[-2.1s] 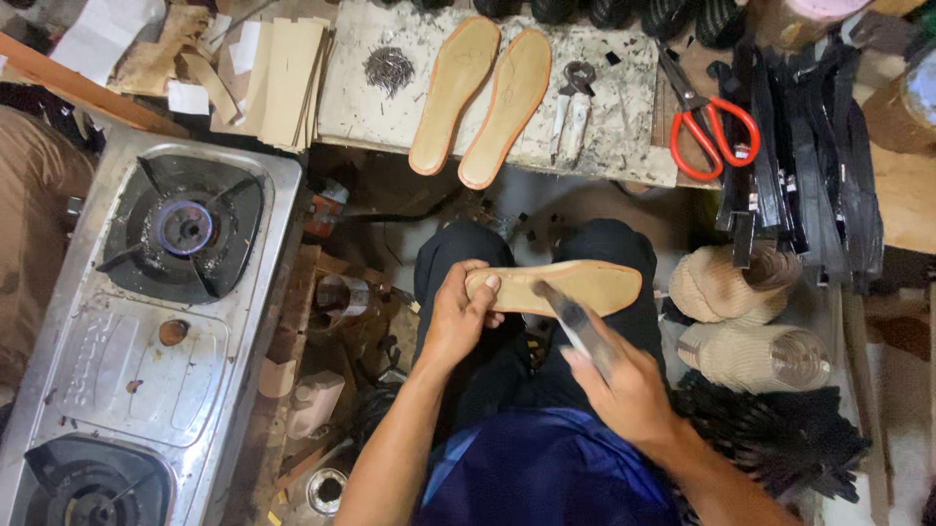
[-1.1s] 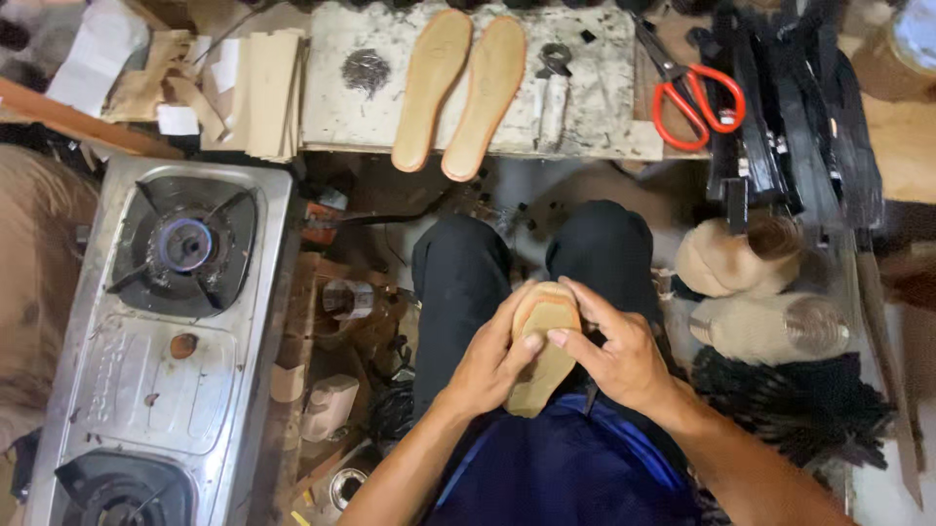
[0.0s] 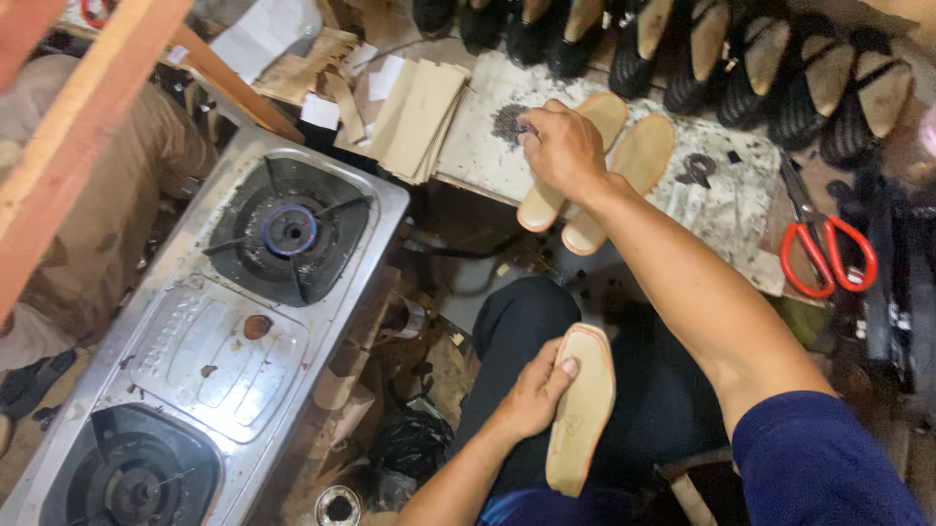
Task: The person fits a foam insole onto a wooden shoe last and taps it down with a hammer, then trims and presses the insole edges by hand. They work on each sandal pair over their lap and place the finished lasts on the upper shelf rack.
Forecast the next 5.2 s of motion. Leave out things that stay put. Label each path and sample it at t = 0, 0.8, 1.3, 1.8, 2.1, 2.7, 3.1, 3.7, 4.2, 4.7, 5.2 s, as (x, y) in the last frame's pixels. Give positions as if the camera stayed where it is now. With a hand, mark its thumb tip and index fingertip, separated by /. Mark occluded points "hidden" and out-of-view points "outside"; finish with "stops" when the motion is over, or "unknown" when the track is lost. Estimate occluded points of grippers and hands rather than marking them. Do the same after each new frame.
wooden shoe last with attached insole: (581, 409) (582, 403) (586, 403) (585, 402) (583, 399) (621, 440) (646, 457) (639, 453) stops
hammer with white wrapped handle: (687, 497) (687, 497) (687, 497) (687, 497) (687, 497) (687, 497) (687, 497) (687, 497) (687, 497) outside (739, 504)
left hand: (570, 363)/(576, 342) (576, 357)/(583, 339) (581, 356)/(589, 340) (582, 355)/(589, 339) (578, 354)/(585, 336) (636, 392)/(632, 371) (664, 415)/(664, 399) (656, 421)/(659, 407) (656, 422)/(657, 411) (652, 421)/(653, 413) (651, 416)/(650, 405)
right hand: (521, 138)/(520, 124) (509, 129)/(515, 125) (505, 156)/(507, 144) (484, 164)/(492, 164) (468, 176)/(468, 175) (666, 355)/(662, 356) (672, 418)/(667, 414) (663, 416)/(662, 414) (681, 452)/(689, 447) outside/(740, 516) (708, 512)/(728, 481)

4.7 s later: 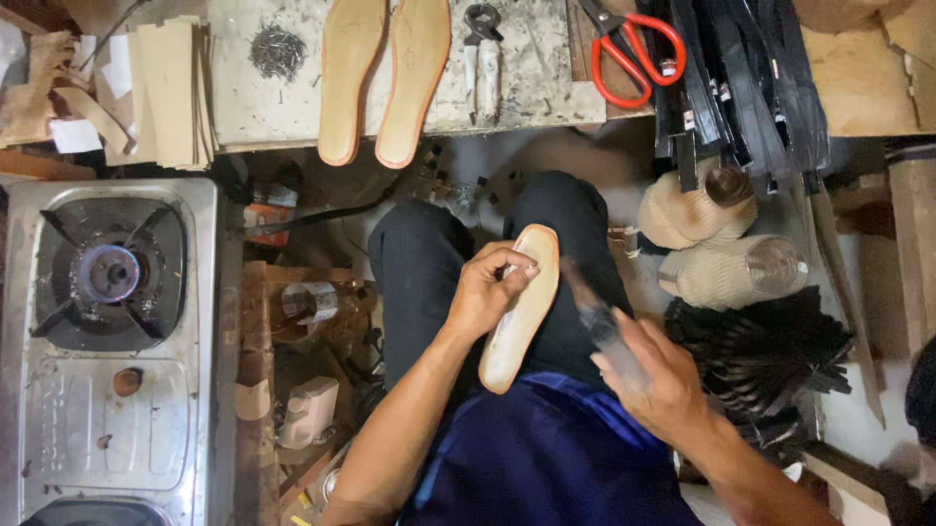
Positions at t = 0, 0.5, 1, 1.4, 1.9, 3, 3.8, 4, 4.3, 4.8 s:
wooden shoe last with attached insole: (519, 308) (516, 306) (514, 306) (516, 316) (430, 251) (467, 130) outside outside outside hidden
hammer with white wrapped handle: (610, 336) (583, 310) (578, 302) (587, 163) (555, 71) stops
wooden shoe last: hidden hidden hidden hidden outside outside (467, 278) (471, 281) (477, 287) (484, 253)
left hand: (532, 274)/(530, 266) (529, 269)/(527, 260) (535, 283)/(521, 244) (536, 294)/(530, 265) (421, 218)/(396, 190) outside (338, 299)/(369, 282) unknown
right hand: (604, 359)/(615, 320) (580, 329)/(587, 295) (581, 329)/(580, 287) (584, 186)/(594, 139) (521, 191)/(526, 144) (524, 224)/(496, 170) outside outside outside (425, 147)/(386, 112)

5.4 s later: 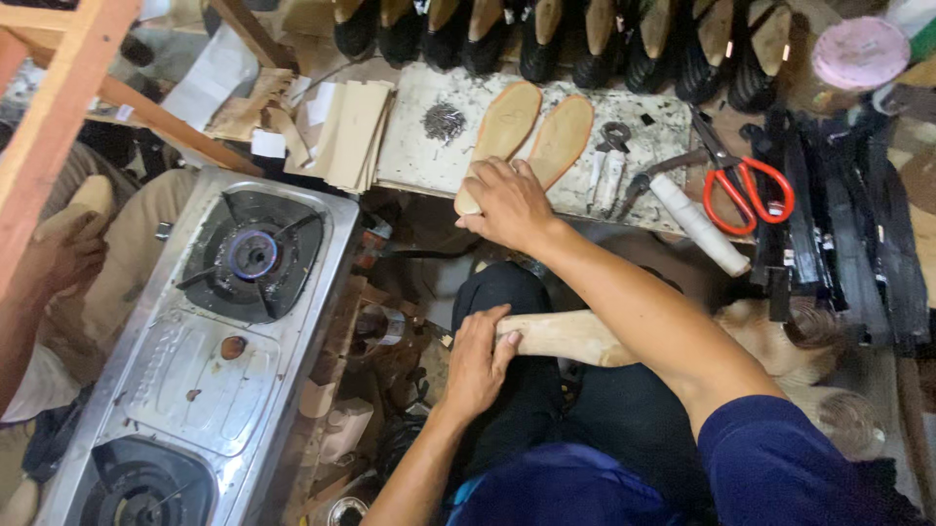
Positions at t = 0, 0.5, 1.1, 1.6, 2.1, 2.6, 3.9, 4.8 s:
wooden shoe last: (563, 336) (573, 334) (544, 323) (572, 324) (574, 325) (559, 337) (572, 327) (565, 333)
tan foam insole: (497, 139) (606, 64) (607, 329) (576, 318) (577, 319) (557, 350) (576, 333) (566, 330)
left hand: (513, 337)/(505, 308) (520, 347)/(505, 301) (515, 350)/(504, 297) (514, 346)/(503, 290) (521, 341)/(500, 287) (486, 350)/(485, 328) (521, 323)/(516, 310) (516, 318)/(512, 304)
right hand: (464, 225)/(469, 186) (608, 100)/(619, 72) (589, 362)/(578, 339) (546, 338)/(536, 318) (546, 339)/(535, 317) (629, 352)/(640, 310) (488, 201)/(487, 190) (525, 276)/(522, 279)

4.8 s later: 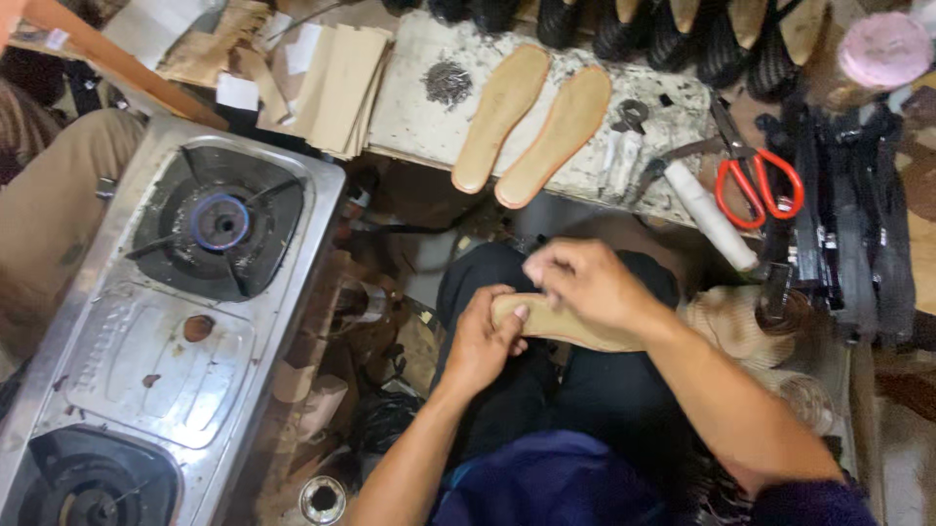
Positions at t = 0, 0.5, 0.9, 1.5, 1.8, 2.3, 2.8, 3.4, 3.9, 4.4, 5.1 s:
hammer with white wrapped handle: (701, 205) (701, 205) (701, 205) (695, 196) (697, 210) (640, 346) (640, 378) (653, 450) (642, 436) (631, 422) (644, 428)
wooden shoe last: (567, 327) (581, 324) (580, 324) (584, 324) (586, 323) (577, 324) (586, 323) (595, 338) (610, 407) (579, 390) (581, 377)
tan foam insole: (567, 323) (583, 321) (583, 321) (585, 323) (588, 324) (578, 322) (587, 321) (595, 344) (611, 412) (580, 393) (584, 378)
left hand: (521, 312)/(514, 296) (528, 310)/(520, 295) (529, 308)/(522, 294) (526, 308)/(519, 295) (527, 306)/(521, 294) (528, 306)/(522, 296) (528, 306)/(522, 296) (519, 334)/(518, 318) (570, 414)/(572, 373) (583, 364)/(582, 339) (610, 324)/(600, 307)
right hand: (535, 270)/(530, 271) (557, 301)/(552, 301) (554, 300)/(551, 299) (680, 213)/(702, 190) (697, 226)/(717, 192) (639, 373)/(632, 349) (626, 389)/(623, 365) (675, 452)/(693, 415) (639, 404)/(643, 365) (631, 434)/(644, 390) (583, 276)/(584, 252)

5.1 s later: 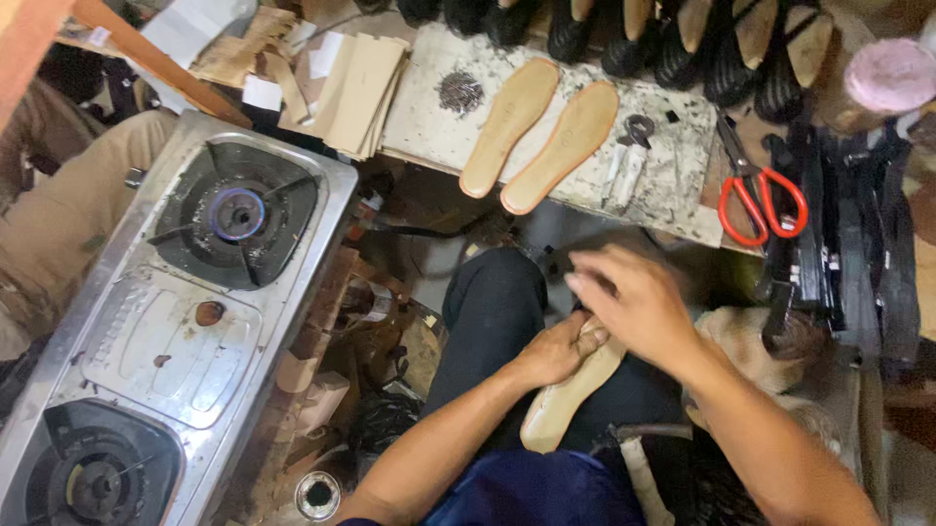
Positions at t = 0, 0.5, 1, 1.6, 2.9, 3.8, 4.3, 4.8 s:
hammer with white wrapped handle: (641, 470) (641, 470) (641, 470) (641, 470) (641, 470) (641, 470) (641, 470) (622, 478)
wooden shoe last: (573, 387) (567, 365) (568, 360) (570, 359) (571, 361) (569, 389) stops
tan foam insole: (576, 389) (569, 367) (571, 361) (573, 360) (574, 361) (572, 390) stops
tan foam insole: (507, 126) (534, 117) (527, 100) (547, 122) (566, 122) (557, 155) stops
tan foam insole: (562, 146) (562, 146) (562, 146) (580, 120) (597, 127) (593, 164) stops
left hand: (604, 336)/(597, 319) (588, 316)/(584, 309) (589, 312)/(585, 307) (592, 312)/(588, 306) (591, 315)/(589, 307) (595, 351)/(594, 336) (596, 361)/(596, 343) (592, 352)/(589, 349)
right hand: (575, 284)/(577, 261) (483, 174)/(494, 163) (489, 134)/(485, 122) (505, 138)/(509, 121) (523, 163)/(524, 150) (620, 350)/(619, 343) (600, 350)/(602, 343) (614, 486)/(627, 429)

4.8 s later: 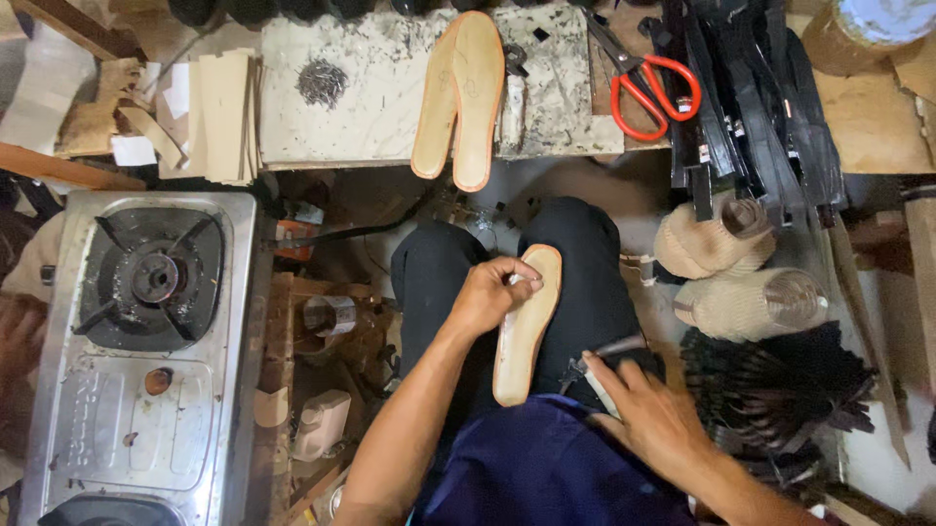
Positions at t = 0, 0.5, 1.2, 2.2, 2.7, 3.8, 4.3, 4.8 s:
hammer with white wrapped handle: (608, 392) (588, 308) (606, 323) (598, 247) (579, 91) (605, 106) stops
wooden shoe last: (525, 326) (527, 328) (529, 322) (530, 318) (497, 284) (505, 249) (501, 181) outside
wooden shoe last: hidden hidden hidden hidden outside outside (90, 23) (490, 304)
tan foam insole: (528, 326) (529, 328) (531, 322) (533, 317) (500, 284) (507, 232) (508, 169) outside
left hand: (537, 283)/(535, 281) (539, 284)/(536, 279) (540, 291)/(531, 255) (536, 292)/(511, 244) (486, 257)/(467, 215) outside (108, 168)/(105, 135) (431, 336)/(446, 310)
right hand: (589, 403)/(587, 345) (589, 336)/(592, 302) (600, 345)/(606, 299) (587, 261)/(594, 220) (576, 123)/(576, 82) (538, 334)/(548, 268) (550, 285)/(563, 208) outside

